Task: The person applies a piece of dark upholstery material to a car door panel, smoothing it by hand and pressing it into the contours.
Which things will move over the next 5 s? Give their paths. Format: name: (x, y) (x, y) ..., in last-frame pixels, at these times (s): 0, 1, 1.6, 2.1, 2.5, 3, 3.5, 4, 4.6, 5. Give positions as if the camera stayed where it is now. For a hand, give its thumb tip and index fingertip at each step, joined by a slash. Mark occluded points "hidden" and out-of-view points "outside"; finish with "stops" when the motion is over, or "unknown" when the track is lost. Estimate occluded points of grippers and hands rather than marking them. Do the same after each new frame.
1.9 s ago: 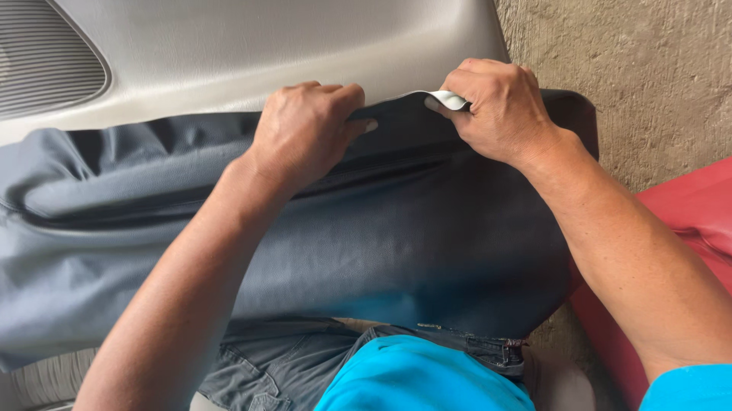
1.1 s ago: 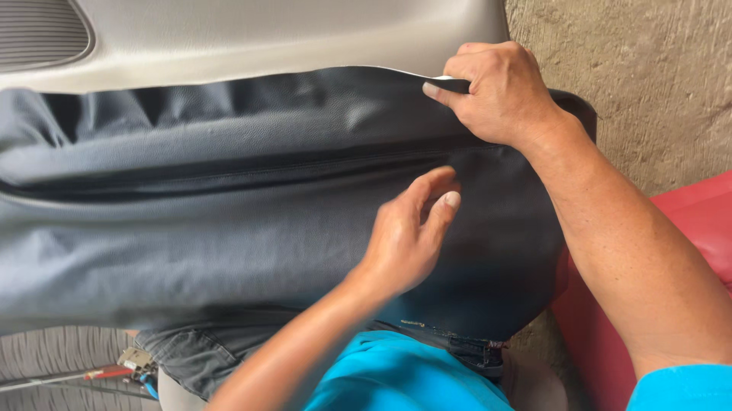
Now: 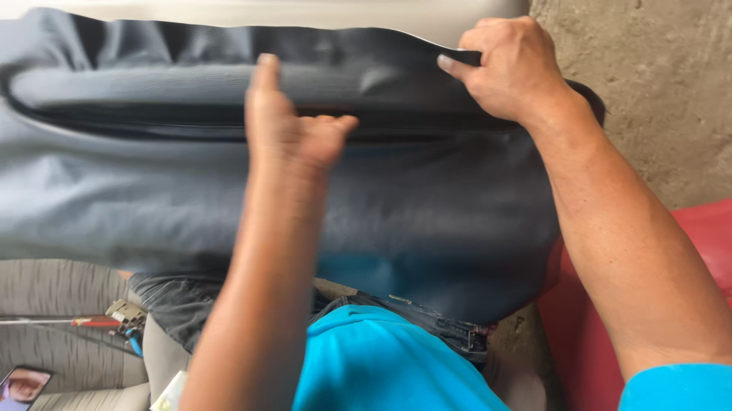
dark vinyl upholstery cover: (234, 160) (261, 165) (163, 160) (131, 156) (94, 170) (73, 155) (63, 146) (37, 133) (126, 111) (42, 119)
gray car door panel: (297, 11) outside outside outside outside stops
left hand: (261, 57)/(291, 90) (270, 249)/(310, 230) (19, 211)/(91, 207) (37, 187)/(55, 196) (163, 146)/(153, 146) (114, 121)/(95, 109) (118, 134)/(89, 118) (110, 98)/(50, 88) (2, 3)/outside (88, 60)/(27, 68)
right hand: (444, 64)/(469, 64) (426, 44)/(440, 28) (201, 68)/(220, 75) (201, 97)/(217, 103) (217, 110)/(228, 116) (195, 106)/(213, 110) (142, 68)/(190, 75) (143, 66)/(187, 77) (143, 61)/(184, 76) (128, 55)/(170, 63)

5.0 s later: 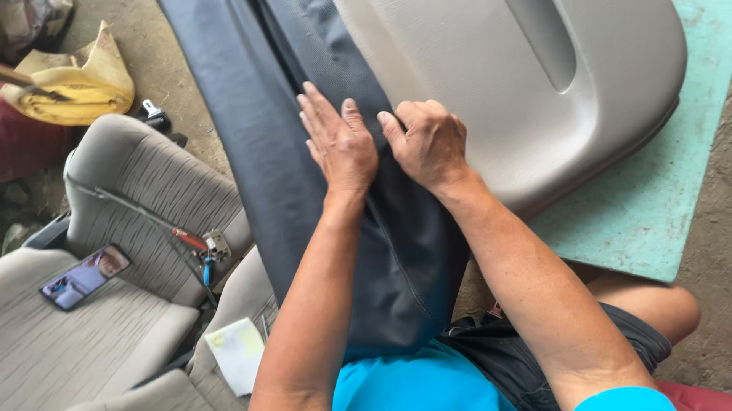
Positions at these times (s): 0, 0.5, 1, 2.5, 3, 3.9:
dark vinyl upholstery cover: (297, 126) (304, 128) (308, 131) (327, 133) (322, 151) (311, 174)
left hand: (347, 97)/(302, 81) (381, 133)/(324, 113) (387, 150)/(345, 126) (413, 198)/(376, 142) (419, 201)/(375, 144) (398, 239)/(355, 176)
right hand: (383, 115)/(407, 133) (384, 119)/(407, 140) (420, 152)/(440, 167) (416, 183)/(439, 197) (411, 183)/(433, 180) (422, 220)/(458, 230)

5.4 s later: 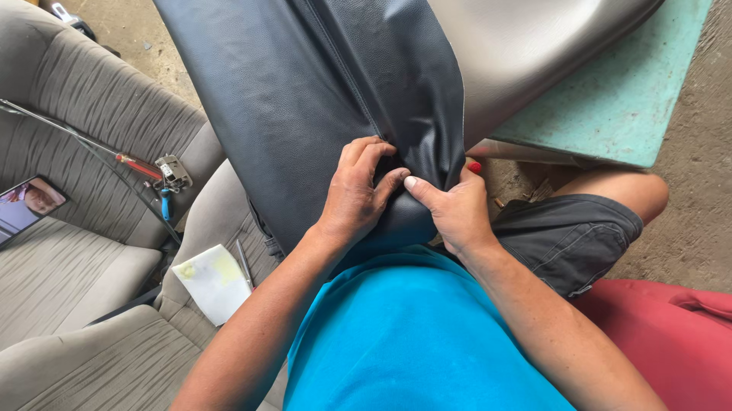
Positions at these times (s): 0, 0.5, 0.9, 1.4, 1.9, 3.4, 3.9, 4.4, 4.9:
dark vinyl upholstery cover: (320, 69) (321, 76) (328, 84) (319, 82) (330, 81) (315, 80) (314, 85) (322, 89) (326, 82)
left hand: (406, 175)/(394, 150) (404, 185)/(387, 147) (404, 197)/(390, 159) (408, 191)/(386, 162) (412, 191)/(389, 161) (410, 185)/(384, 158) stops
right hand: (411, 180)/(414, 162) (417, 183)/(419, 160) (418, 184)/(422, 163) (417, 188)/(420, 175) (420, 185)/(421, 174) (419, 147)/(441, 122) (428, 138)/(432, 120) (434, 131)/(454, 139) (428, 144)/(447, 125)

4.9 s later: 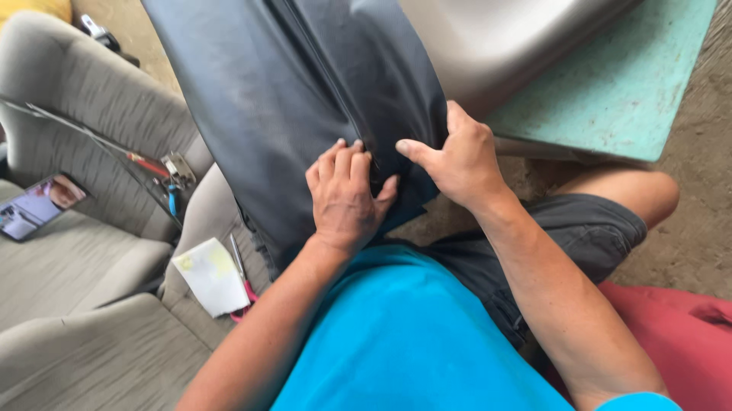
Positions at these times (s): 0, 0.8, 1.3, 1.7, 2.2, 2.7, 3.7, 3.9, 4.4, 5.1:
dark vinyl upholstery cover: (303, 80) (310, 79) (306, 61) (310, 54) (299, 29) (304, 22) outside outside (310, 4) outside
left hand: (393, 176)/(366, 149) (397, 182)/(365, 155) (403, 175)/(363, 147) (402, 179)/(366, 145) (411, 173)/(358, 94) (416, 157)/(361, 77) (416, 112)/(369, 0) (411, 66)/outside (409, 146)/(418, 95) (373, 67)/(391, 32)
right hand: (404, 136)/(423, 116) (438, 138)/(470, 157) (422, 157)/(435, 136) (415, 163)/(421, 141) (422, 162)/(423, 146) (424, 163)/(426, 144) (435, 164)/(436, 145) stops

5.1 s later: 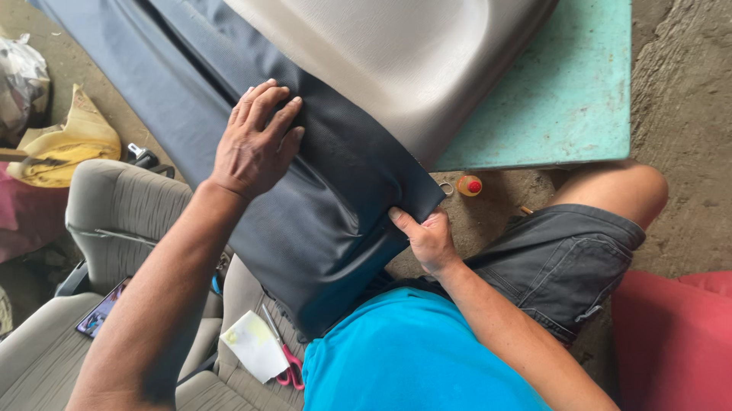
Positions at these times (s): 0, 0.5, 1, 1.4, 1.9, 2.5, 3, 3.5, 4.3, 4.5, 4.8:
dark vinyl upholstery cover: (223, 114) (235, 123) (226, 134) (223, 133) (219, 133) (228, 138) (222, 136) (224, 135) (244, 140) (263, 140) (293, 142)
left hand: (311, 147)/(312, 119) (381, 217)/(317, 167) (359, 204)/(315, 167) (365, 204)/(316, 163) (376, 210)/(310, 165) (378, 215)/(310, 170) (380, 217)/(312, 171) (378, 216)/(312, 170) (356, 218)/(304, 179) (353, 221)/(308, 187) (362, 222)/(317, 184)
right hand: (394, 211)/(390, 193) (409, 227)/(434, 200) (337, 184)/(336, 153) (322, 166)/(319, 134) (327, 156)/(328, 136) (333, 156)/(353, 101) (330, 161)/(343, 101) (308, 149)/(318, 92) (415, 132)/(436, 120) (416, 194)/(433, 182) (390, 213)/(378, 198)

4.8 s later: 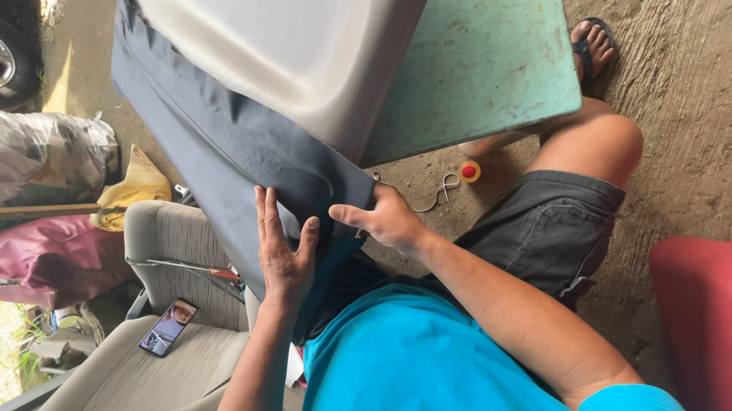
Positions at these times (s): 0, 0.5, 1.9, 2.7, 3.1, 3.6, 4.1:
dark vinyl upholstery cover: (234, 148) (226, 136) (222, 146) (204, 131) (213, 157) (219, 149) (215, 142)
left hand: (315, 220)/(267, 187) (322, 213)/(268, 174) (330, 221)/(280, 158) (316, 179)/(275, 137) (184, 81)/(147, 75) (123, 32)/(101, 37) (162, 58)/(123, 56)
right hand: (338, 208)/(333, 195) (323, 182)/(337, 163) (351, 176)/(359, 158) (348, 173)/(348, 152) (357, 180)/(358, 157) (374, 180)/(377, 159) (356, 175)/(357, 152)

